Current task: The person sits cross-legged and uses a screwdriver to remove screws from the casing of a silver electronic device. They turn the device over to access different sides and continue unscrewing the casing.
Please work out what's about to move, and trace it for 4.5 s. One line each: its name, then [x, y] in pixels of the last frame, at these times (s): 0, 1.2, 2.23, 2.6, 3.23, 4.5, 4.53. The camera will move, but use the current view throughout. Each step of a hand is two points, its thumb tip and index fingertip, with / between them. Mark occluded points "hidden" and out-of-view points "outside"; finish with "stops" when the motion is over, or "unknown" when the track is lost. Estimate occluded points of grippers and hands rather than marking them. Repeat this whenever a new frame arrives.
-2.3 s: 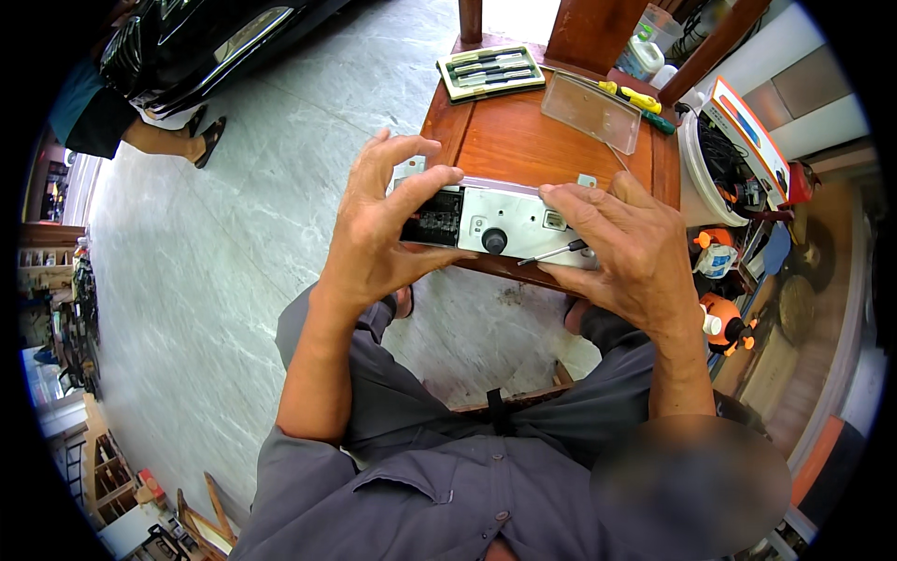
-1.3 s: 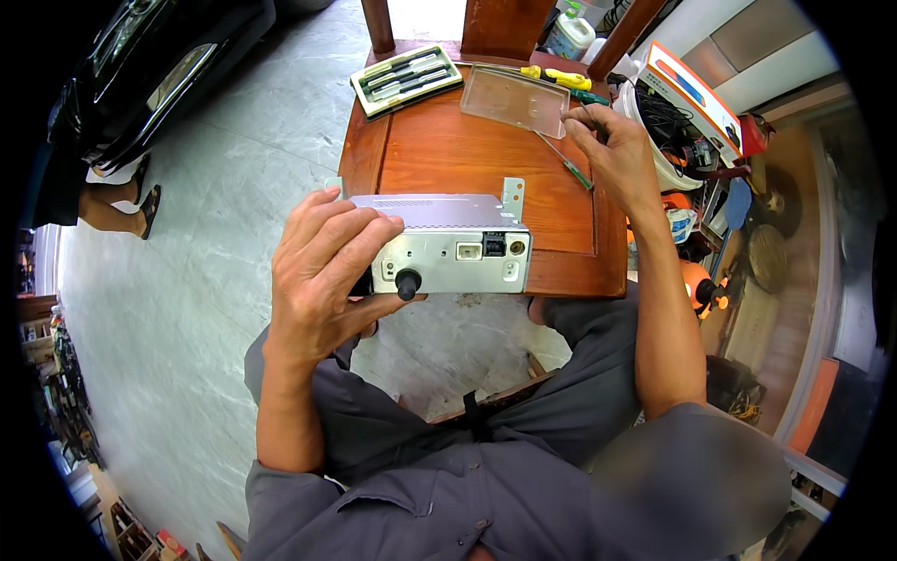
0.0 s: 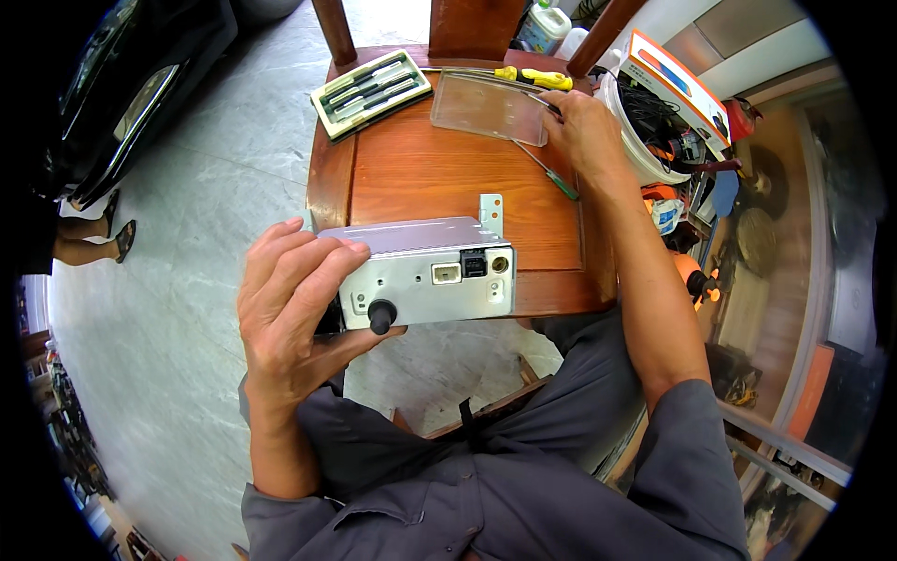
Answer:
silver electronic device: [418, 276] [421, 266] [423, 262] [423, 261] [421, 260] [438, 244] [437, 244]
black precision screwdriver with green cap: [554, 108] [544, 112] [549, 114] [549, 116] [547, 115] [510, 188] [508, 187]
left hand: [387, 321]/[355, 248] [396, 306]/[371, 228] [391, 299]/[369, 222] [392, 300]/[370, 222] [392, 287]/[368, 223] [412, 270]/[384, 207] [412, 270]/[384, 207]
right hand: [545, 114]/[545, 101] [542, 115]/[552, 114] [553, 124]/[559, 121] [553, 123]/[555, 119] [545, 120]/[556, 115] [458, 200]/[460, 185] [458, 201]/[460, 185]

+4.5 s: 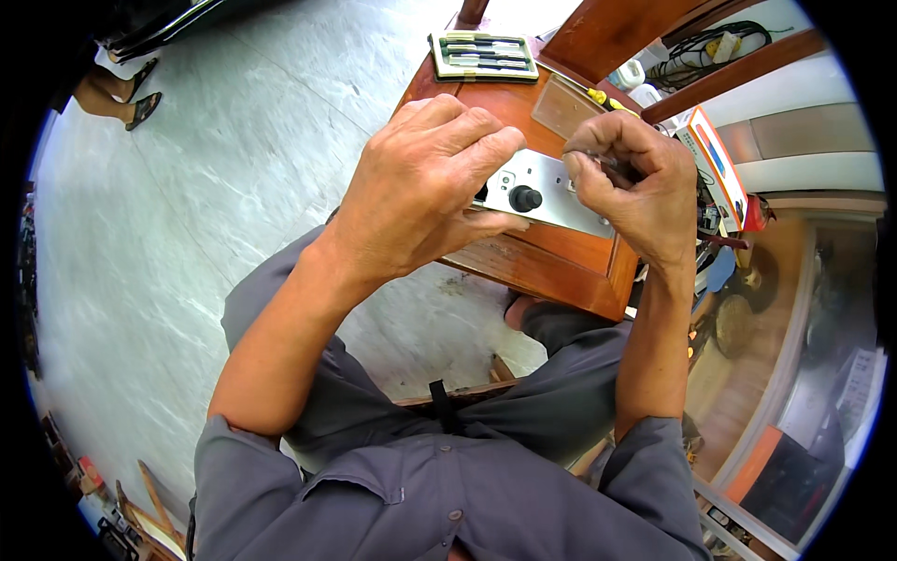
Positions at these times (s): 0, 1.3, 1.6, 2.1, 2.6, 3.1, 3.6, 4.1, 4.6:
black precision screwdriver with green cap: [614, 171] [654, 185] hidden hidden hidden [626, 178] [610, 174] [603, 167] [601, 164]
left hand: [497, 210]/[516, 140] [520, 219]/[519, 133] [533, 203]/[532, 148] [542, 193]/[540, 170] [529, 179]/[528, 166] [518, 206]/[539, 150] [517, 209]/[547, 127] [514, 206]/[544, 121] [510, 202]/[544, 116]
right hand: [569, 165]/[576, 153] [592, 171]/[596, 159] [571, 166]/[571, 163] [567, 170]/[569, 172] [558, 172]/[567, 170] [581, 177]/[590, 157] [571, 178]/[584, 159] [568, 176]/[580, 152] [567, 173]/[575, 148]

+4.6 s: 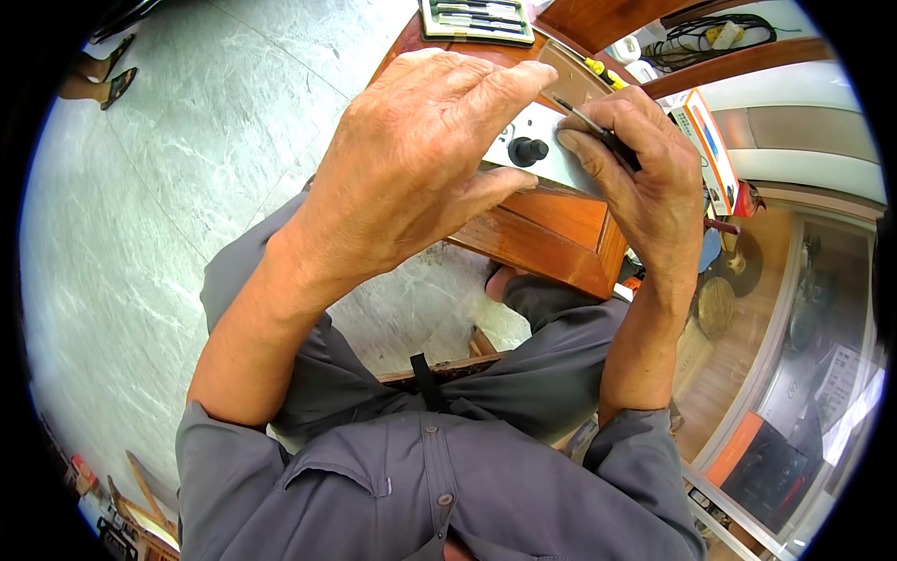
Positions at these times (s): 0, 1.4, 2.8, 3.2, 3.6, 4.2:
silver electronic device: [537, 149] [547, 154] [544, 141] stops
black precision screwdriver with green cap: [607, 136] [642, 91] [722, 72] [697, 108] [674, 104] [648, 100]
left hand: [506, 170]/[552, 79] [503, 167]/[543, 93] [496, 144]/[537, 106] [498, 152]/[545, 111] stops
right hand: [569, 143]/[580, 117] [632, 106]/[624, 87] [744, 74]/[738, 73] [711, 78]/[716, 98] [671, 75]/[691, 87] [649, 72]/[669, 79]

